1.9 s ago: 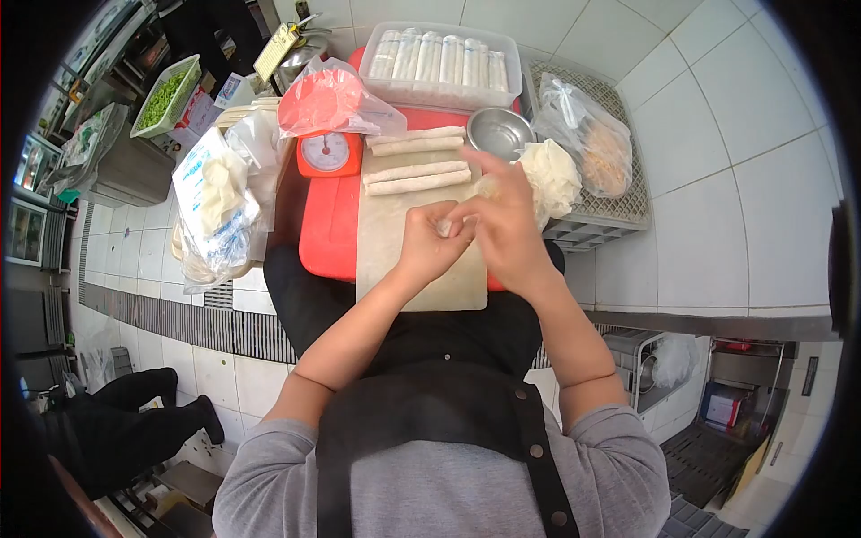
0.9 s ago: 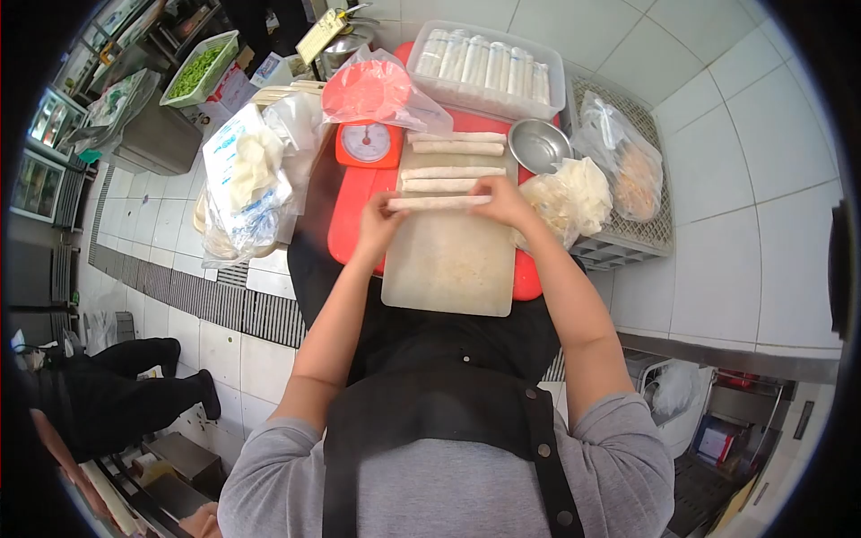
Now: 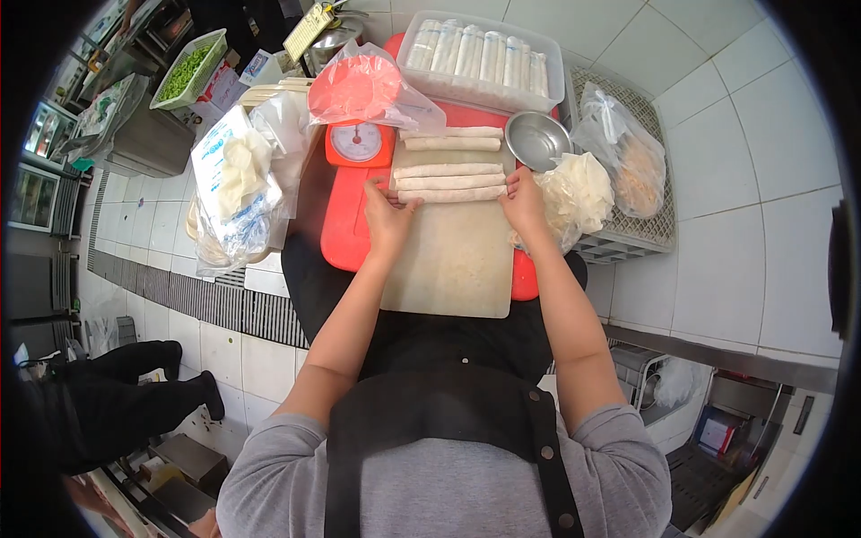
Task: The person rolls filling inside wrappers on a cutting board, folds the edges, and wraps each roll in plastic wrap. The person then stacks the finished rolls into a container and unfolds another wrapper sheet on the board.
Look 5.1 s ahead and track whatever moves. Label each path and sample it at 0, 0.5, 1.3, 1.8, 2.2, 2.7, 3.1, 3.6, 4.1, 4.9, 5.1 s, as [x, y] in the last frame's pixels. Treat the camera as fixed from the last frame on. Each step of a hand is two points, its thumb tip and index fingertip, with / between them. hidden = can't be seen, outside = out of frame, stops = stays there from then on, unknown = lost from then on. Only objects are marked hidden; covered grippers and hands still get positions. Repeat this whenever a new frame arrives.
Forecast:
white spring roll: [451, 182] [455, 183] [448, 184] [452, 185] [450, 184] [448, 183] [450, 183] [451, 182] [454, 184] [466, 181] [469, 180]
white spring roll: [448, 169] [454, 169] [450, 172] [451, 172] [450, 171] [449, 170] [449, 170] [451, 169] [453, 171] [465, 171] [469, 169]
left hand: [420, 203]/[385, 182] [439, 211]/[430, 156] [427, 197]/[372, 169] [408, 176]/[375, 160] [406, 178]/[376, 161] [391, 171]/[386, 175] [399, 173]/[391, 174] [405, 174]/[398, 179] [403, 178]/[391, 171] [447, 211]/[417, 159] [451, 201]/[416, 153]
right hand: [503, 195]/[511, 182] [490, 199]/[475, 156] [481, 207]/[508, 167] [480, 209]/[506, 169] [479, 211]/[504, 169] [478, 211]/[504, 170] [478, 212]/[503, 170] [476, 213]/[502, 170] [485, 208]/[515, 167] [492, 203]/[490, 168] [484, 205]/[495, 163]

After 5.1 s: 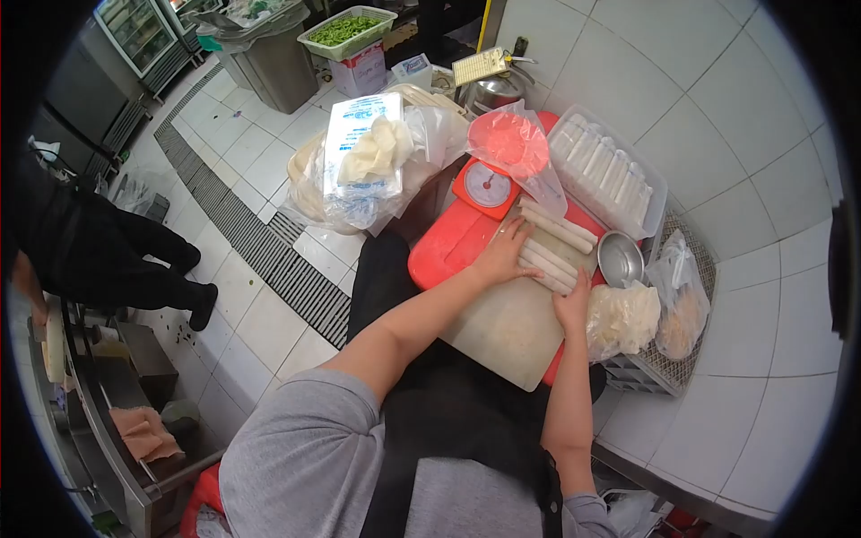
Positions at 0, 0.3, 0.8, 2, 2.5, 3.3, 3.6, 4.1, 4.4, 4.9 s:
clear plastic wrap sheet: [433, 140] [433, 140] [433, 140] [415, 126] [440, 98] [546, 256] [552, 298] [535, 291] [530, 294] [526, 305]
left hand: [539, 277]/[531, 224] [467, 203]/[457, 198] [398, 123]/[396, 131] [423, 163]/[411, 142] [450, 176]/[413, 144] [457, 212]/[512, 247] [501, 265]/[529, 270] [488, 289]/[501, 257] [475, 289]/[479, 246] [453, 333]/[467, 290]
right hand: [556, 293]/[581, 263] [564, 311]/[590, 280] [518, 289]/[532, 248] [403, 119]/[406, 124] [467, 44]/[466, 53] [625, 292]/[624, 271] [628, 305]/[626, 292] [614, 289]/[642, 283] [530, 368]/[537, 358] [536, 382]/[541, 376]

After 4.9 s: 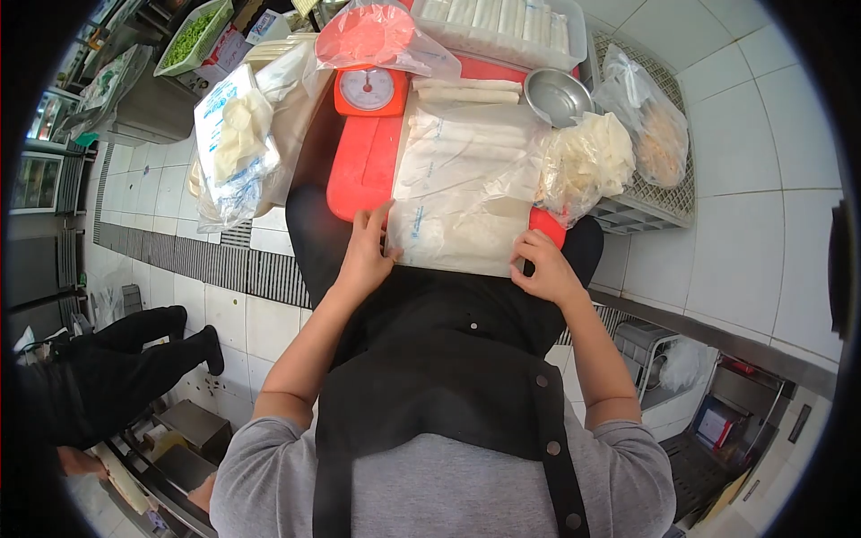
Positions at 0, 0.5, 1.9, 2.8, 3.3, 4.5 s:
white spring roll: [465, 130] hidden [443, 133] [509, 64] [461, 235] [471, 234]
left hand: [400, 254]/[390, 204] [414, 129]/[405, 121] [432, 199]/[448, 181] [451, 146]/[416, 92] [416, 244]/[427, 225] [448, 280]/[454, 234]
right hand: [516, 267]/[518, 258] [504, 249]/[513, 245] [427, 132]/[420, 117] [549, 72]/[571, 61] [513, 253]/[520, 245] [516, 256]/[523, 249]

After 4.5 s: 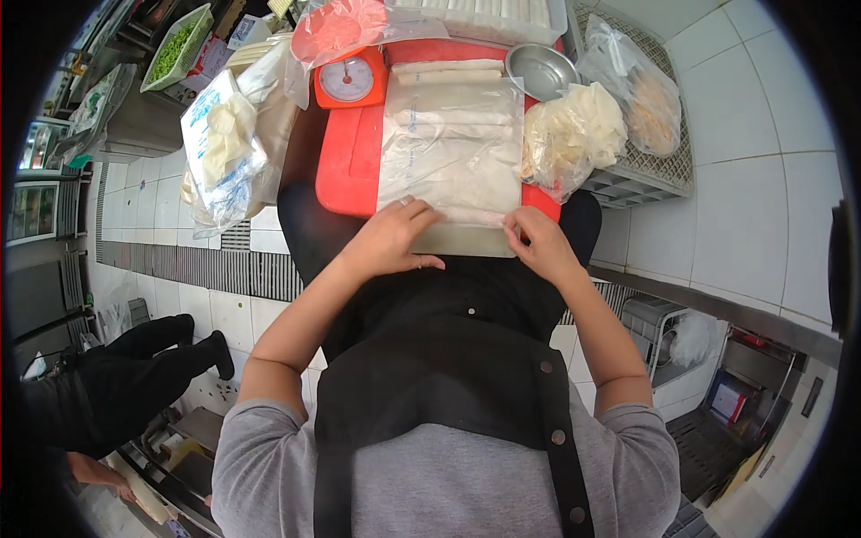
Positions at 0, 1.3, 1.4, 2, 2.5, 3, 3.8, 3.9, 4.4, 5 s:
white spring roll: [455, 118] [455, 118] [455, 118] [455, 118] [436, 110] [434, 99] [430, 209] [432, 211] [444, 212] [448, 213]
white spring roll: [461, 215] [457, 189] [457, 187] [453, 225] [454, 228] [455, 229] [445, 226] stops
clear plastic wrap sheet: [451, 155] [452, 140] [453, 140] [450, 172] [446, 175] [447, 184] [449, 171] stops
left hand: [440, 263]/[442, 216] [436, 205]/[443, 183] [435, 202]/[444, 179] [432, 241]/[440, 219] [445, 242]/[437, 217] [446, 241]/[437, 218] [390, 166]/[395, 163] [399, 185]/[400, 183] [402, 207]/[405, 197] [400, 215]/[400, 201]
right hand: [509, 234]/[515, 226] [481, 207]/[468, 186] [482, 203]/[469, 182] [479, 226]/[472, 202] [445, 100]/[437, 92] [442, 114]/[437, 98] [434, 216]/[431, 201] [435, 219]/[432, 203] [493, 224]/[488, 210] [497, 228]/[493, 211]

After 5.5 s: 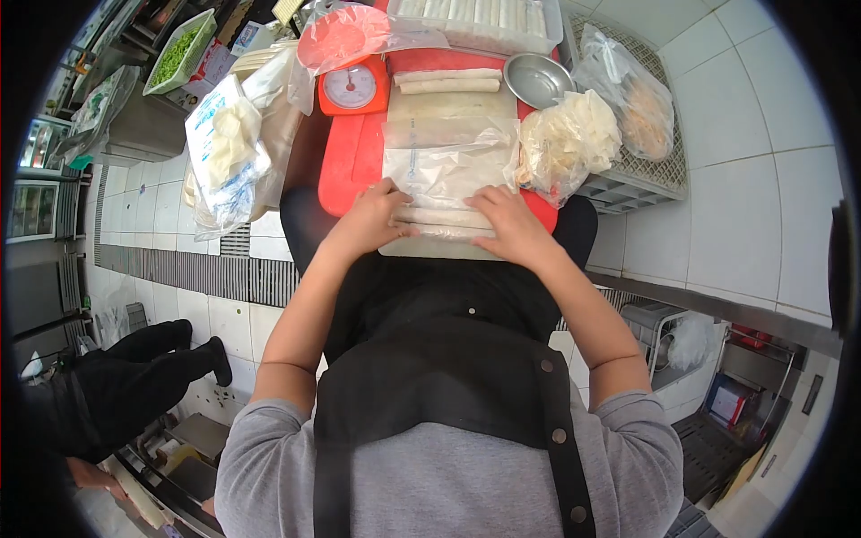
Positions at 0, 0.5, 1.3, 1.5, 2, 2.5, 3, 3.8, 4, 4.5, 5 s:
white spring roll: [452, 137] [452, 137] [452, 137] [452, 137] [446, 138] [436, 131] [438, 211] [450, 208] [450, 208] [453, 220] hidden
white spring roll: [447, 217] [448, 231] [452, 204] [453, 210] [453, 224] [448, 224] [448, 224] [448, 224] [448, 224] [453, 233] hidden
white spring roll: [447, 231] [448, 246] [452, 214] [454, 219] [454, 235] [448, 234] [448, 234] [448, 234] [448, 234] [453, 242] hidden
clear plastic wrap sheet: [449, 178] [448, 183] [449, 168] [451, 172] [447, 191] stops
left hand: [413, 233]/[412, 206] [438, 248]/[442, 222] [448, 220]/[447, 187] [444, 223]/[439, 188] [448, 245]/[437, 220] [388, 178]/[381, 165] [388, 187]/[392, 183] [403, 206]/[407, 198] [408, 207]/[407, 198] [432, 255]/[443, 213] [455, 249]/[440, 208]
right hand: [480, 241]/[471, 206] [464, 246]/[455, 220] [469, 218]/[457, 199] [472, 212]/[455, 198] [452, 141]/[444, 127] [447, 142]/[441, 128] [444, 221]/[439, 207] [500, 213]/[495, 204] [501, 216]/[495, 205] [482, 252]/[474, 215] [479, 225]/[475, 210]

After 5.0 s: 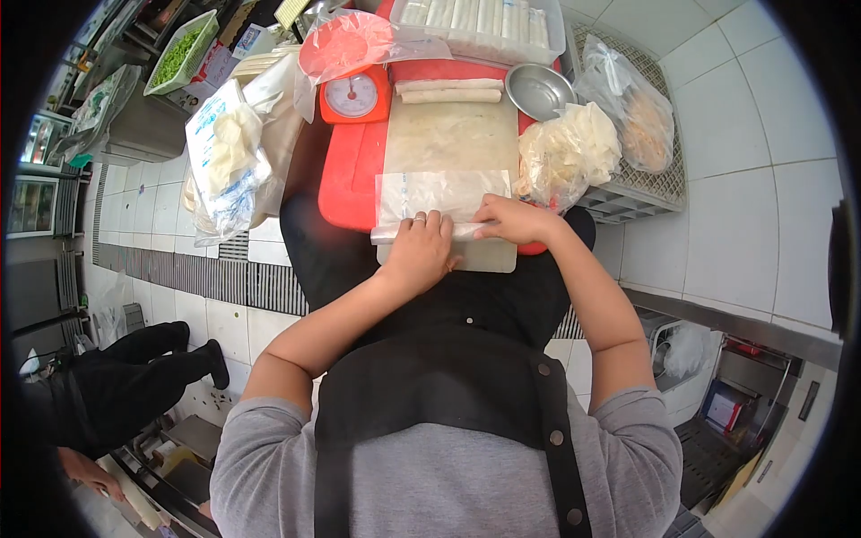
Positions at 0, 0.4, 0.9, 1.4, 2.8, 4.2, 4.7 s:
clear plastic wrap sheet: [445, 207] [450, 208] [451, 213] [450, 213] [556, 18] [540, 25] [539, 27]
left hand: [454, 260]/[440, 220] [457, 248]/[439, 202] [442, 196]/[426, 163] [424, 205]/[419, 183] [418, 144]/[408, 129] [426, 149]/[417, 141] [428, 150]/[419, 142]
right hand: [479, 238]/[475, 222] [467, 233]/[457, 209] [471, 197]/[463, 172] [485, 193]/[477, 182] [548, 26]/[558, 20] [540, 22]/[545, 33] [536, 0]/outside

